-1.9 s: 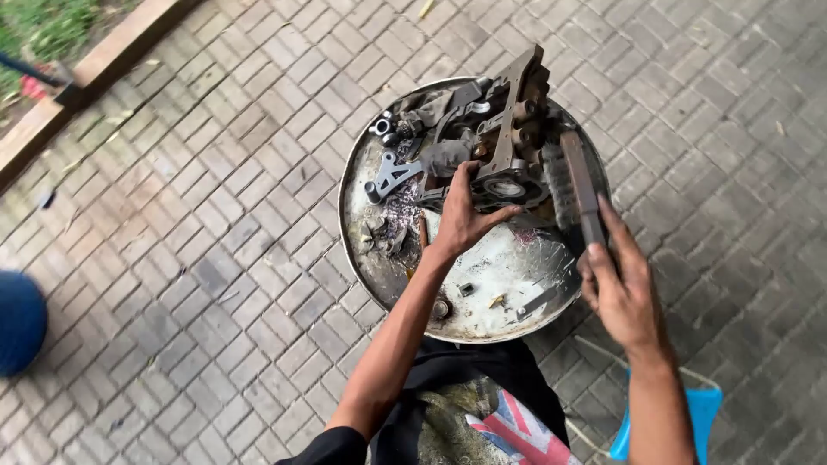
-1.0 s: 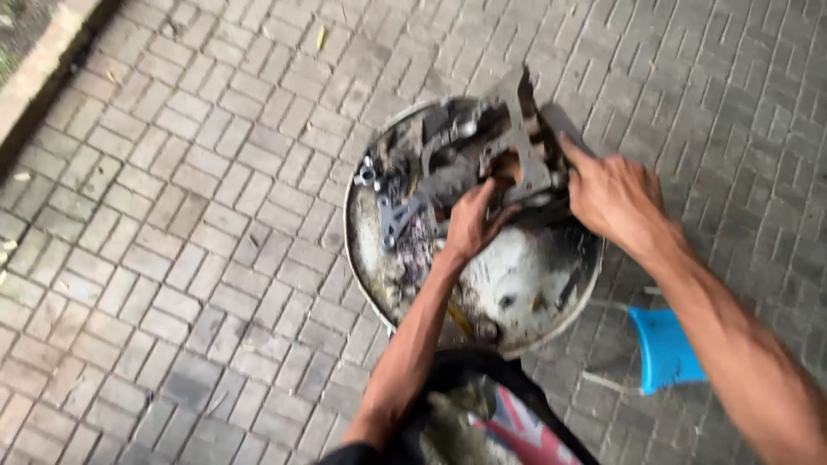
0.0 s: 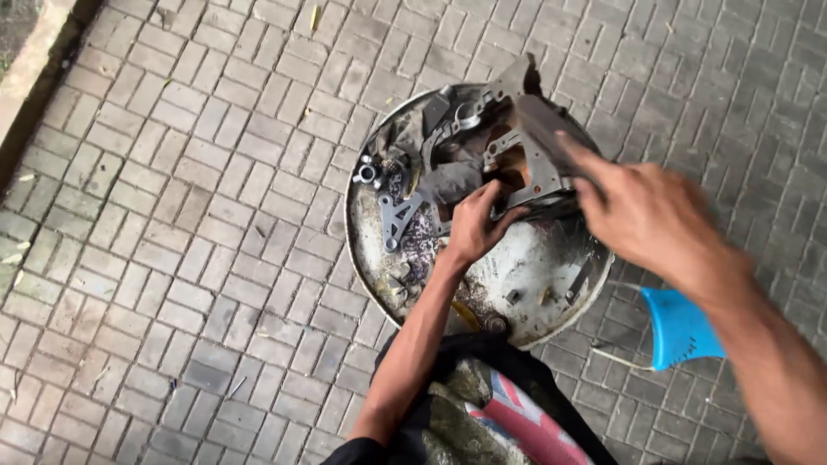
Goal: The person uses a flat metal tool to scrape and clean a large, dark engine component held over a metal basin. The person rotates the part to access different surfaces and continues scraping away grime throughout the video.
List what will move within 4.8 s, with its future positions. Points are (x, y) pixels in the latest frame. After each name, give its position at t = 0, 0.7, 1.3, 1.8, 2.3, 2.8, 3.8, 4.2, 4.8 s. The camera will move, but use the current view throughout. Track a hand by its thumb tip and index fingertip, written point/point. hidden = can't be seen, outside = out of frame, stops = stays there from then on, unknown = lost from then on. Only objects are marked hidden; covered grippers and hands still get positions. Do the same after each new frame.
wire brush: (552, 137) (541, 111) (591, 157) (552, 153) (535, 135) (549, 140) (586, 158) (565, 144) (561, 154)
left hand: (527, 210)/(508, 196) (526, 207)/(508, 190) (524, 210)/(506, 197) (525, 209)/(506, 195) (523, 208)/(507, 183) (523, 210)/(506, 189) (539, 222)/(511, 196) (539, 210)/(521, 192) (540, 211)/(520, 196)
right hand: (581, 189)/(568, 134) (564, 154)/(555, 101) (624, 206)/(612, 148) (589, 199)/(560, 150) (569, 190)/(546, 135) (572, 193)/(559, 132) (626, 224)/(593, 164) (598, 204)/(569, 148) (598, 212)/(568, 154)

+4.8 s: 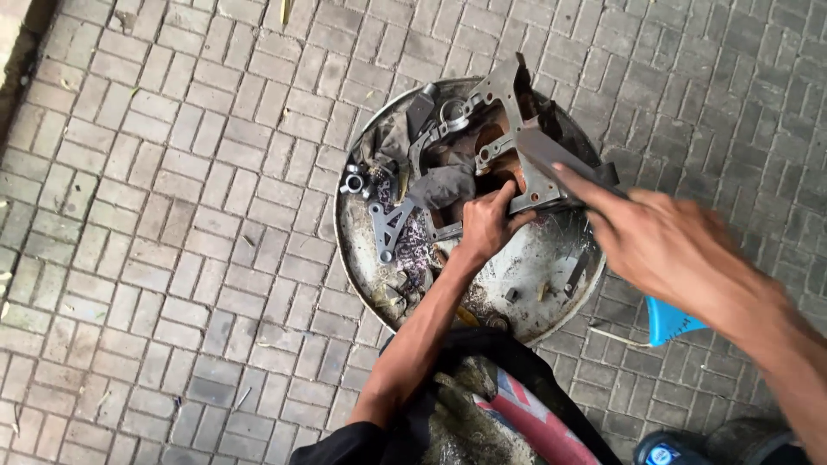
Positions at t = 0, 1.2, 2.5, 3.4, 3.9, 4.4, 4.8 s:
wire brush: (558, 163) (643, 93) (547, 119) (562, 122) stops
large dark engine component: (500, 147) (509, 150) (597, 171) (603, 136) (604, 126) (610, 124) (639, 113)
left hand: (537, 212)/(515, 197) (531, 210)/(513, 189) (669, 205)/(552, 206) (616, 144)/(555, 199) (617, 137)/(554, 185) (622, 141)/(556, 192) (657, 133)/(582, 181)
right hand: (600, 221)/(566, 162) (658, 154)/(668, 81) (595, 119)/(564, 101) (600, 121)/(581, 112) (590, 121)/(580, 117) (594, 118)/(590, 110) (592, 115)/(576, 105)

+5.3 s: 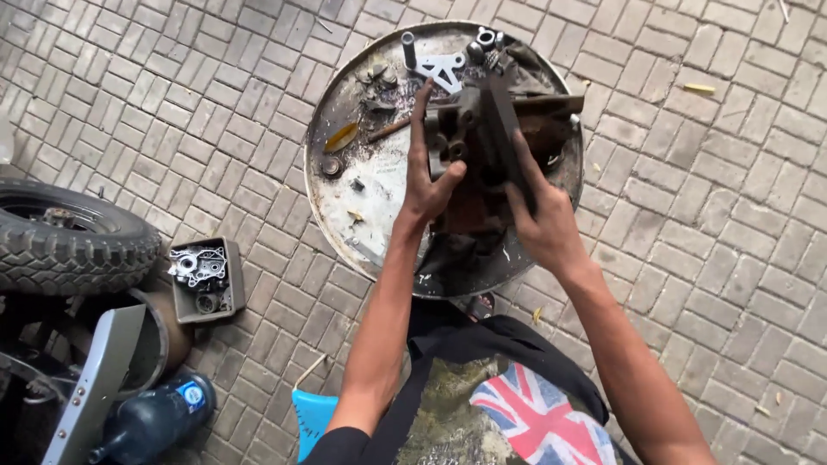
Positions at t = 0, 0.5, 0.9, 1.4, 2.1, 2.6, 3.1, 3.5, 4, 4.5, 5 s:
wire brush: (501, 132) (503, 129) (504, 135) (494, 103) (505, 153) (490, 90) (489, 119) (491, 126) (499, 129) (489, 94) (489, 91)
right hand: (509, 188)/(520, 132) (502, 183)/(511, 127) (510, 188)/(511, 130) (501, 153)/(501, 94) (508, 208)/(515, 149) (487, 147)/(494, 94) (487, 174)/(497, 119) (490, 179)/(500, 122) (502, 182)/(511, 128) (494, 143)/(494, 85) (505, 136)/(499, 84)

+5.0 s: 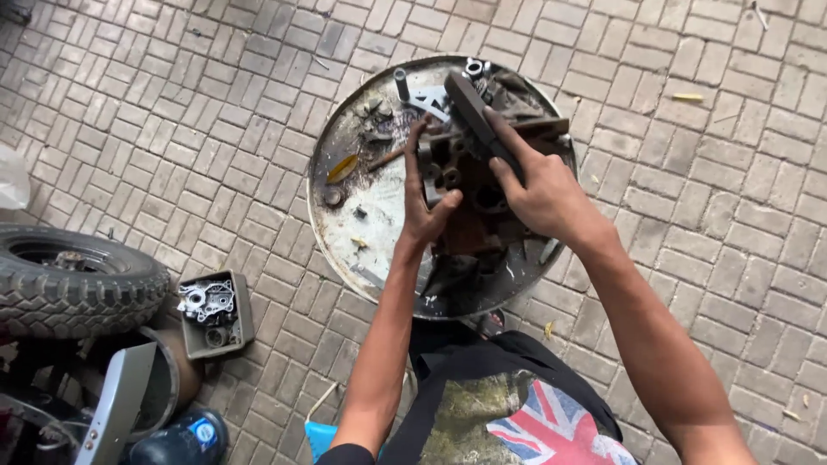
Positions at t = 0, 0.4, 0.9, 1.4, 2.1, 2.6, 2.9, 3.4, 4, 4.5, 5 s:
wire brush: (477, 120) (563, 181) (531, 191) (529, 159) (482, 118) (492, 138) (490, 145) (478, 126) (475, 143) (481, 144) (475, 102)
large dark engine component: (483, 178) (492, 175) (492, 165) (498, 135) (491, 164) (484, 167) (483, 168) (485, 171) (478, 175) stops
left hand: (461, 195)/(417, 116) (460, 192)/(418, 117) (460, 190)/(418, 114) (471, 165)/(420, 112) (459, 189)/(413, 124) (451, 192)/(407, 127) (456, 188)/(406, 122) (457, 189)/(407, 122) (446, 192)/(399, 124) (454, 190)/(406, 125) (450, 184)/(408, 125)
right hand: (496, 161)/(486, 113) (578, 217)/(572, 174) (560, 229)/(534, 233) (561, 188)/(540, 188) (515, 165)/(490, 115) (521, 179)/(493, 126) (515, 182)/(487, 127) (497, 172)/(474, 116) (492, 192)/(478, 137) (489, 200)/(480, 144) (479, 154)/(487, 101)

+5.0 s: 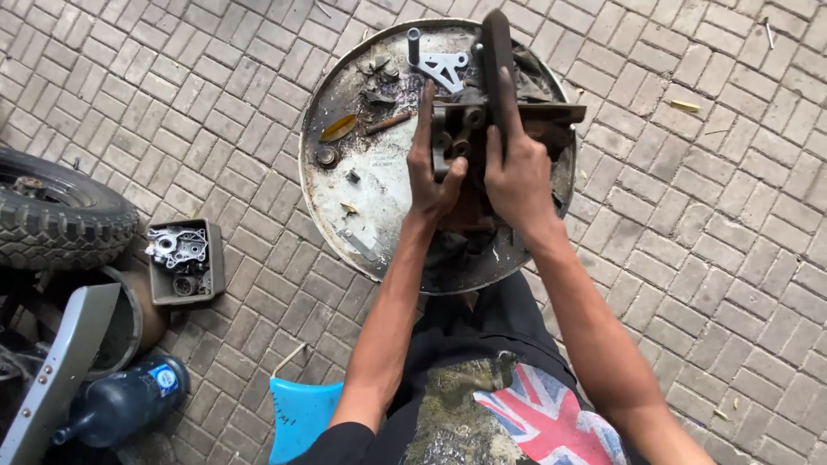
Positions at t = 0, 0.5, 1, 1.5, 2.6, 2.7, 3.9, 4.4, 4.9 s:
wire brush: (499, 75) (493, 166) (521, 159) (488, 161) (491, 107) (495, 69) (481, 76) (472, 137) (466, 146)
large dark engine component: (494, 155) (493, 162) (501, 170) (490, 163) (468, 128) (473, 126) (467, 135) (461, 142) (462, 135)
left hand: (461, 157)/(426, 90) (458, 159)/(425, 93) (465, 164)/(433, 95) (461, 176)/(433, 104) (462, 158)/(432, 83) (463, 158)/(434, 85) (458, 167)/(431, 89) stops
right hand: (493, 130)/(512, 75) (483, 220)/(496, 168) (516, 216)/(537, 165) (485, 208)/(493, 161) (487, 154)/(499, 116) (496, 120)/(504, 80) (479, 124)/(492, 84) (468, 184)/(493, 140) (458, 188)/(478, 149)

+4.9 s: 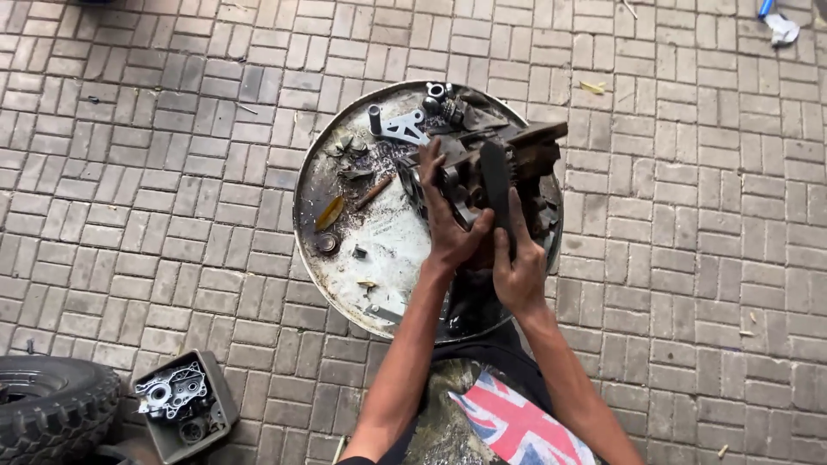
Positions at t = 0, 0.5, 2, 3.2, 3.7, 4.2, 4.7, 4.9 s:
wire brush: (498, 191) (493, 137) (532, 243) (498, 138) (498, 196) (502, 183) (493, 140) (505, 208)
left hand: (497, 209)/(445, 152) (494, 210)/(445, 154) (497, 216)/(448, 162) (496, 217)/(449, 159) (496, 230)/(449, 172) (502, 228)/(454, 170) stops
right hand: (503, 231)/(510, 190) (502, 182)/(509, 140) (538, 275)/(537, 242) (508, 193)/(512, 155) (518, 232)/(517, 197) (513, 217)/(517, 181) (501, 182)/(508, 141) (518, 243)/(520, 207)

